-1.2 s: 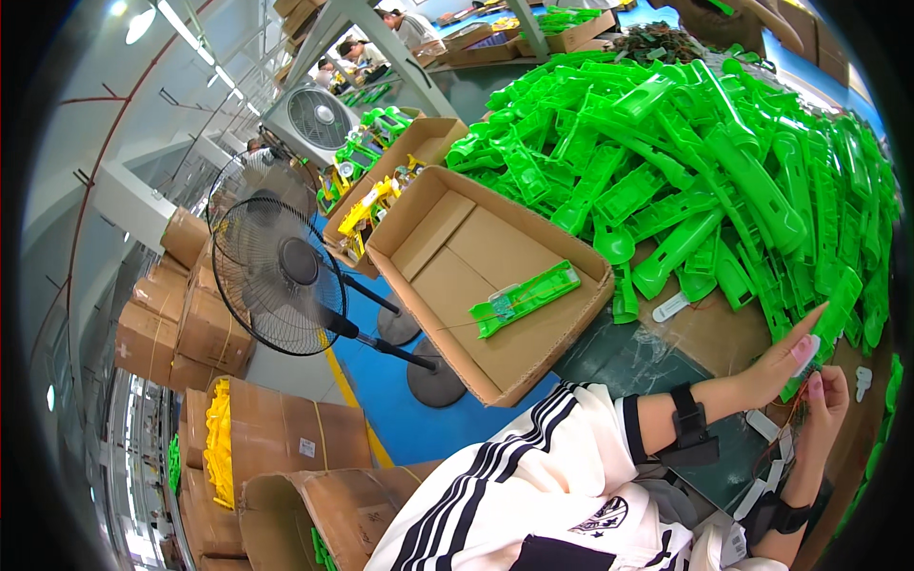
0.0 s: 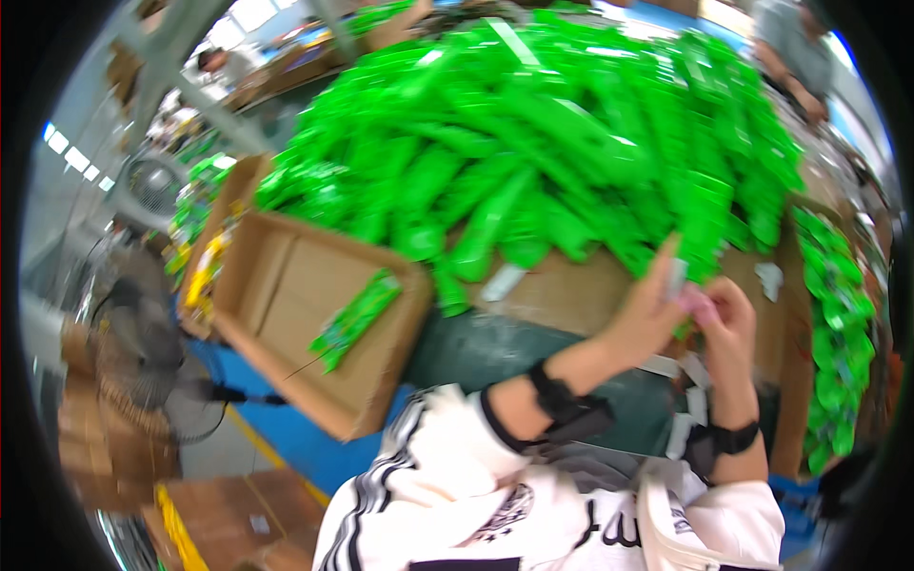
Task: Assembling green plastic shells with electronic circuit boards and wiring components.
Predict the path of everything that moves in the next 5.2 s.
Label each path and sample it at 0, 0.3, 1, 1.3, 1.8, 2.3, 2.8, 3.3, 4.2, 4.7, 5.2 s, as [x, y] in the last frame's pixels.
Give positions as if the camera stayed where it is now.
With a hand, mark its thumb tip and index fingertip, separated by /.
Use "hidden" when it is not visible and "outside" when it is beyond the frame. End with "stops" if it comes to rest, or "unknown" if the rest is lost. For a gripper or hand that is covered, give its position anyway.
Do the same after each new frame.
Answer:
green plastic flashlight half-shell: [698, 246] [698, 244] [696, 243] [697, 245] [691, 252] [692, 257] [693, 255] [689, 253] [692, 255] [730, 256] [744, 278]
left hand: [690, 297]/[677, 237] [696, 304]/[694, 244] [690, 291]/[687, 240] [688, 287]/[687, 238] [679, 275]/[688, 246] [670, 271]/[691, 249] [692, 296]/[692, 252] [694, 305]/[694, 255] [695, 311]/[698, 263] [688, 306]/[699, 268] [689, 314]/[704, 277]
right hand: [698, 300]/[700, 302] [706, 301]/[709, 289] [700, 306]/[694, 305] [701, 309]/[697, 308] [704, 314]/[700, 319] [703, 318]/[702, 330] [702, 320]/[700, 327] [707, 312]/[700, 297] [703, 317]/[692, 289] [715, 308]/[715, 280] [713, 310]/[725, 292]

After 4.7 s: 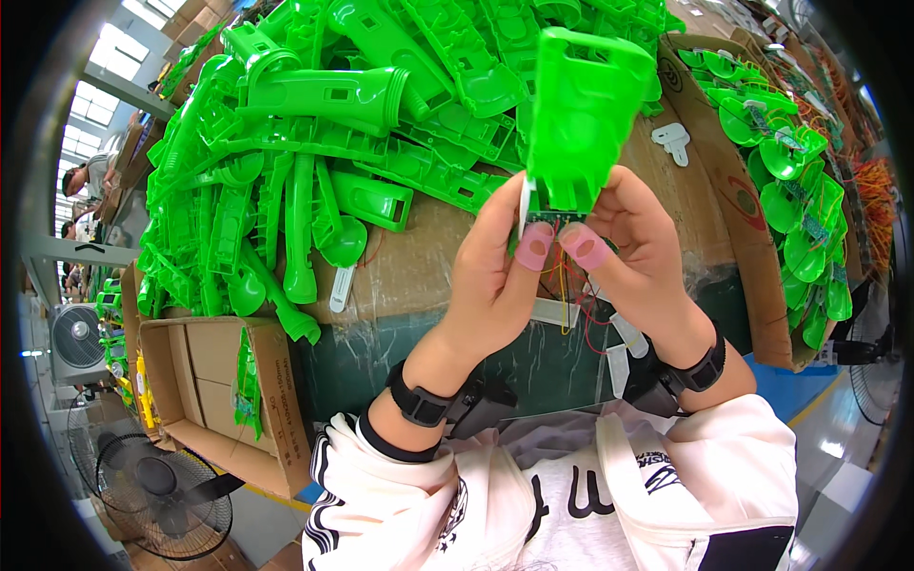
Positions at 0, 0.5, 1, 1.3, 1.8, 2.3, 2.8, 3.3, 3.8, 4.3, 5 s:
green plastic flashlight half-shell: [574, 143] [609, 163] [577, 148] [553, 145] [310, 207] [320, 206] [512, 187] [538, 203] [536, 245] stops
small green circuit board with wires: [554, 221] [561, 225] [551, 229] [559, 234] [370, 234] [372, 218] hidden hidden hidden hidden hidden
white rectangular wired module: [554, 311] [561, 303] [555, 303] [557, 313] [556, 303] [612, 264] [664, 158] [590, 154] [564, 180] [560, 188] hidden
left hand: [540, 233]/[539, 176] [547, 241]/[548, 185] [536, 238]/[536, 177] [535, 255]/[516, 150] [273, 240]/[349, 156] [322, 236]/[302, 167] [502, 231]/[508, 145] [556, 273]/[537, 177] [554, 289]/[507, 163] [551, 294]/[520, 183] [544, 268]/[538, 232]
right hand: [574, 225]/[565, 183] [573, 229]/[586, 194] [580, 233]/[566, 187] [591, 227]/[565, 181] [542, 323]/[508, 251] [579, 291]/[581, 254] [703, 222]/[676, 162] [617, 198]/[605, 156] [591, 194]/[593, 179] [577, 203]/[576, 177] [570, 177]/[565, 164]

